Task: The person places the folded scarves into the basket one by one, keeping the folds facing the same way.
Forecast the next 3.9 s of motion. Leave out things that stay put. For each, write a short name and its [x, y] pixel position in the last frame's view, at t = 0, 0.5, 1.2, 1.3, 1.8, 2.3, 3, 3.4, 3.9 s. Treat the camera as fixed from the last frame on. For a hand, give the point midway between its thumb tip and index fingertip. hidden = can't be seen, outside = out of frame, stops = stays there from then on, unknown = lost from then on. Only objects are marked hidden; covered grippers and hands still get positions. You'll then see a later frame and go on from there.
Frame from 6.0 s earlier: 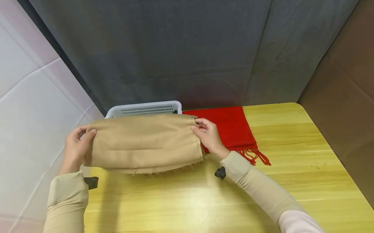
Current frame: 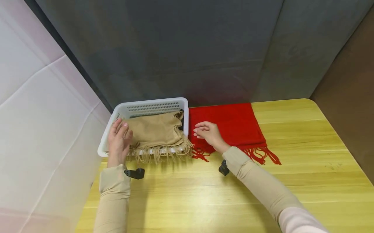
left hand: [118, 121] [136, 133] [159, 148] [160, 149] [167, 158] [168, 163] [188, 155] [196, 147] [196, 133]
right hand: [187, 128] [199, 131] [217, 137] [219, 137] [226, 145] [238, 149] [246, 144] [247, 138] [246, 131]

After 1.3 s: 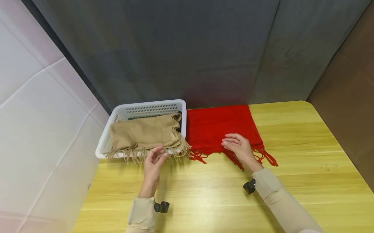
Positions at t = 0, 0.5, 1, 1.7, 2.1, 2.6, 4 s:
left hand: [158, 151] [164, 160] [166, 165] [185, 157] [194, 149] [193, 135] [186, 139]
right hand: [216, 139] [224, 147] [235, 150] [244, 146] [244, 140] [243, 133] [244, 133]

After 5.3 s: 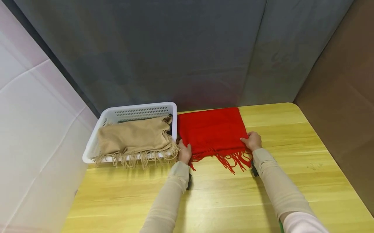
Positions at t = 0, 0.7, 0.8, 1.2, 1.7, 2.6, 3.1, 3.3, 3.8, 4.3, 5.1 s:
red fringed scarf: [211, 131] [213, 134] [213, 134] [214, 137] [218, 142] [221, 152] [221, 158] [221, 162] [222, 171] [221, 177] [221, 179]
left hand: [178, 140] [179, 142] [179, 142] [180, 145] [183, 152] [181, 161] [177, 173] [176, 178] [175, 188] [176, 197] [170, 182]
right hand: [234, 136] [235, 140] [236, 141] [239, 145] [243, 149] [248, 160] [251, 168] [251, 171] [253, 180] [254, 185] [254, 168]

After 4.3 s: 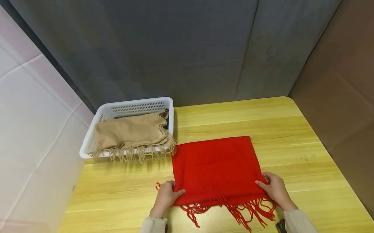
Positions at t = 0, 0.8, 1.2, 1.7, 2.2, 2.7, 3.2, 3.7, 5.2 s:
left hand: [173, 190] [168, 175] [173, 172] [173, 167] [180, 167] [178, 168] [175, 167] [173, 168] [158, 168]
right hand: [249, 177] [250, 161] [246, 158] [246, 158] [242, 162] [241, 159] [241, 159] [244, 159] [247, 147]

